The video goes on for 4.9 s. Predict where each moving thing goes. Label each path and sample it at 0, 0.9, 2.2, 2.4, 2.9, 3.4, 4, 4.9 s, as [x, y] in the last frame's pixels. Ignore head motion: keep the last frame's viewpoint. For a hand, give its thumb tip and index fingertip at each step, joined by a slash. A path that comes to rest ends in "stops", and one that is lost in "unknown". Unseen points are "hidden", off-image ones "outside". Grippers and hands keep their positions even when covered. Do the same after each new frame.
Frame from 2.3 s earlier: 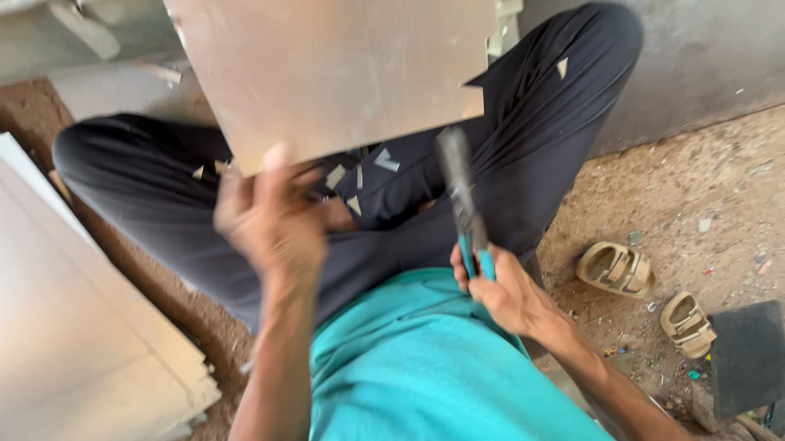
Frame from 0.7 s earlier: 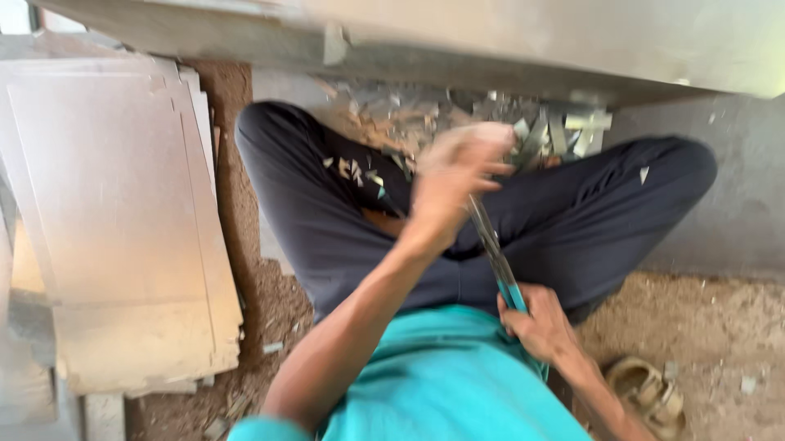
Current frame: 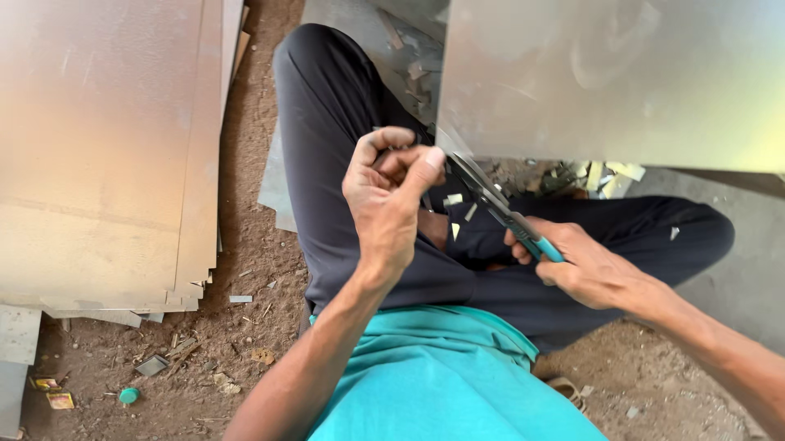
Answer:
tin snips with teal handles: [507, 214] [561, 284] [525, 235] [550, 262] [555, 244] [514, 275] [499, 234] [552, 258]
rectangular metal sheet: [613, 67] [604, 68] [582, 73] [520, 18] [542, 61] [552, 110] [548, 103] [550, 82]
left hand: [433, 154]/[411, 137] [425, 56]/[447, 83] [479, 72]/[479, 68] [569, 140]/[561, 141] [598, 164]/[592, 163] [475, 150]/[465, 144] [474, 190]/[461, 135] [518, 136]/[507, 131]
right hand: [544, 270]/[513, 247] [553, 333]/[541, 327] [545, 291]/[528, 277] [528, 316]/[513, 286] [533, 298]/[520, 290] [525, 335]/[500, 306] [514, 310]/[486, 256] [525, 318]/[512, 306]

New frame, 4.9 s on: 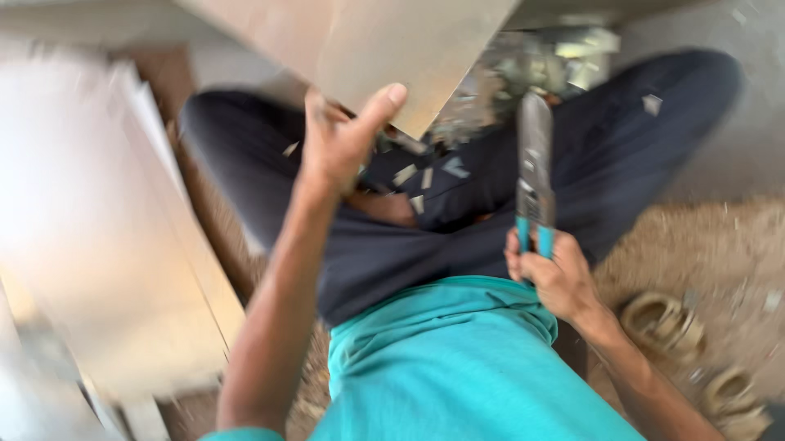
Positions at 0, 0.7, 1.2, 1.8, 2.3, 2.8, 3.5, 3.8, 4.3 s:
tin snips with teal handles: [534, 190] [524, 188] [535, 217] [481, 185] [429, 186] [449, 181] [412, 176] [409, 194] [446, 173]
rectangular metal sheet: [368, 31] outside outside [252, 76] [34, 272] [4, 298] stops
left hand: [397, 93]/[393, 90] [542, 104]/[539, 105] [531, 120]/[526, 118] [153, 134]/[167, 113] [118, 209]/[133, 203] outside outside outside outside
right hand: [524, 264]/[509, 256] [498, 250]/[486, 241] [536, 268]/[529, 267] [481, 247]/[476, 246] [446, 248]/[439, 245] [454, 247]/[444, 242] [431, 245]/[421, 240] [423, 255]/[416, 250] [449, 235]/[447, 229]

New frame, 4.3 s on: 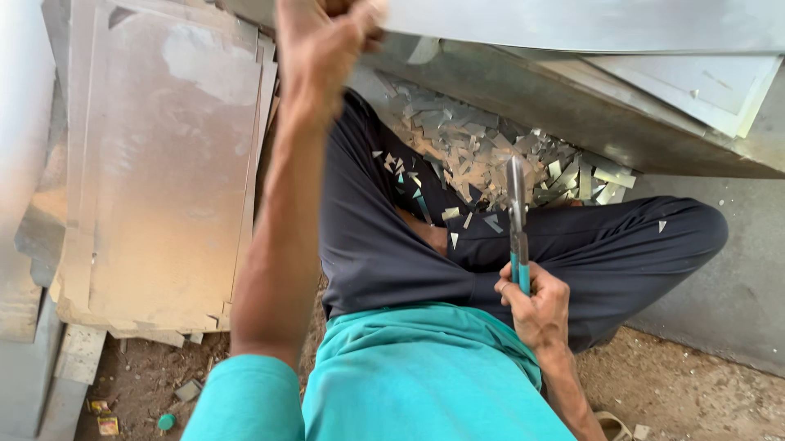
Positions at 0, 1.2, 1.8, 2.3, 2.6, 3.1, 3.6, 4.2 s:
tin snips with teal handles: [518, 230] [506, 239] [504, 239] [500, 230] [525, 251] [512, 226] [497, 202] [569, 253]
rectangular metal sheet: [589, 18] [621, 6] [637, 15] [653, 14] [587, 39] [547, 60] [533, 67] [540, 57]
left hand: [396, 33]/[390, 24] [336, 4]/outside [351, 10]/outside [401, 52]/[393, 19] [401, 127]/[391, 96] [391, 183]/[394, 173] [386, 183]/[362, 180] [384, 32]/[392, 47]
right hand: [503, 280]/[501, 276] [491, 290]/[490, 286] [493, 289]/[490, 284] [492, 282]/[491, 277] [516, 283]/[508, 278] [548, 267]/[519, 247] [530, 234]/[521, 223] [575, 311]/[569, 306]

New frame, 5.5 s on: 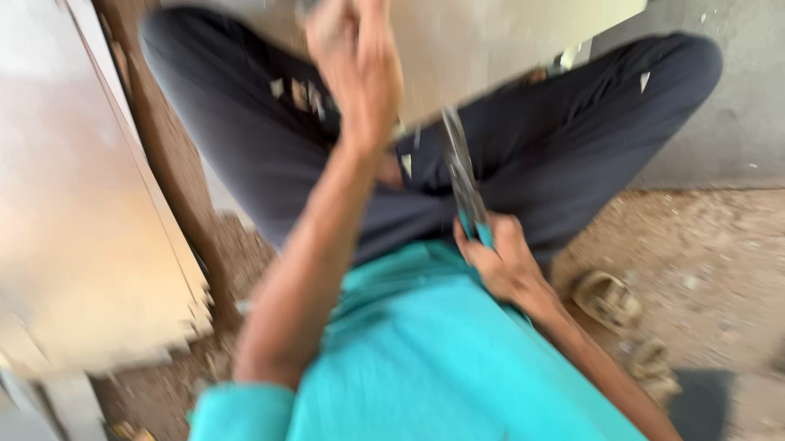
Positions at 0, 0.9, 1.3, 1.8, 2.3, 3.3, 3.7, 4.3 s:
tin snips with teal handles: [466, 186] [519, 157] [481, 200] [454, 183] [452, 180] [520, 191] [523, 163] [513, 159]
rectangular metal sheet: [478, 31] outside [446, 24] [428, 22] [437, 20] outside outside outside
left hand: outside/[358, 38] [534, 55]/[530, 43] [392, 116]/[378, 106] [385, 135]/[384, 137] [393, 148]/[391, 149] [496, 68]/[482, 60] [558, 72]/[546, 73] [552, 80]/[544, 73]
right hand: [473, 250]/[465, 247] [497, 228]/[480, 219] [507, 269]/[474, 235] [482, 257]/[446, 214] [479, 243]/[461, 227] [494, 253]/[477, 219] [494, 227]/[478, 190] [482, 219]/[466, 203]

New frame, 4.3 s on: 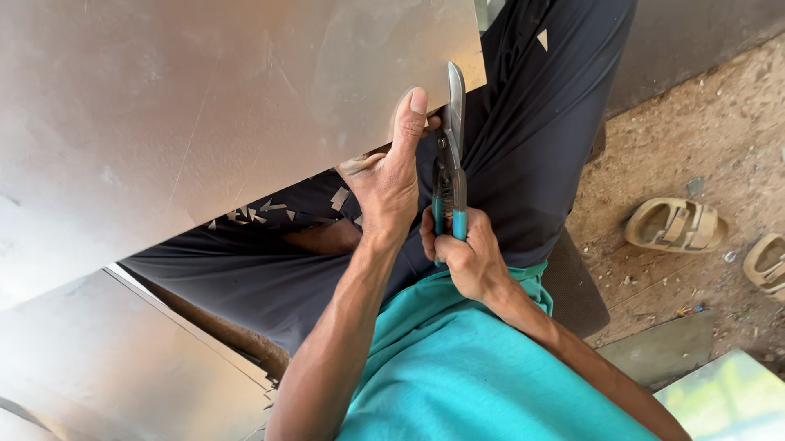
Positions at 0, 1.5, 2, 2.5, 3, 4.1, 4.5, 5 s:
tin snips with teal handles: [451, 172] [500, 213] [467, 177] [469, 164] [501, 178] [355, 216] [442, 199] [429, 189]
rectangular metal sheet: [215, 92] [242, 101] [244, 119] [222, 121] [221, 16] [263, 84] [219, 120] [232, 122]
left hand: [419, 105]/[417, 96] [316, 157]/[325, 154] [316, 191]/[297, 162] [314, 207]/[286, 174] [233, 170]/[246, 140] [143, 142]/[197, 186] [323, 136]/[356, 126] [361, 139]/[370, 126]
right hand: [442, 246]/[424, 233] [539, 273]/[511, 251] [521, 236]/[492, 213] [528, 198]/[535, 198] [533, 231]/[523, 234] [393, 274]/[390, 268] [455, 277]/[428, 239] [437, 272]/[412, 219]

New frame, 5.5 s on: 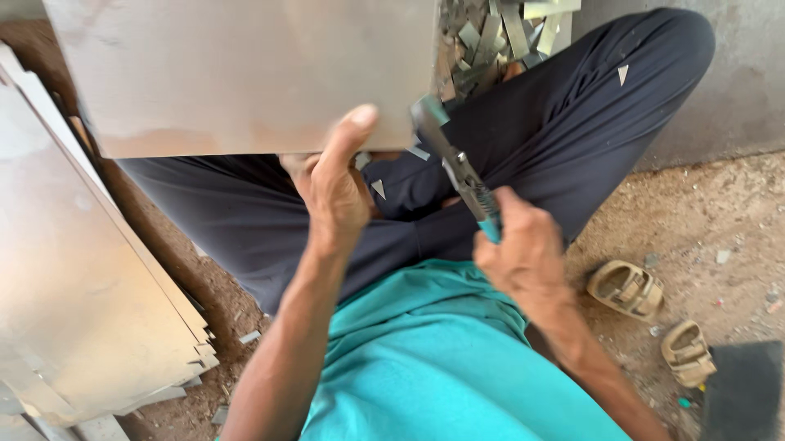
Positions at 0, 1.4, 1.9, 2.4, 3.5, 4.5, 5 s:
tin snips with teal handles: [464, 178] [479, 186] [417, 197] [444, 179] [425, 205] [432, 183] [374, 207]
rectangular metal sheet: [251, 55] [404, 37] [108, 157] [105, 147] [364, 114] outside outside
left hand: [361, 122]/[365, 109] [481, 94]/[476, 86] [296, 182]/[240, 126] [298, 203]/[266, 143] [348, 159]/[338, 135] [50, 213]/[82, 210] outside
right hand: [483, 225]/[484, 213] [456, 260]/[438, 241] [459, 260]/[423, 226] [496, 226]/[500, 217] [458, 278]/[433, 249] [445, 254]/[432, 249] [412, 270]/[404, 268]

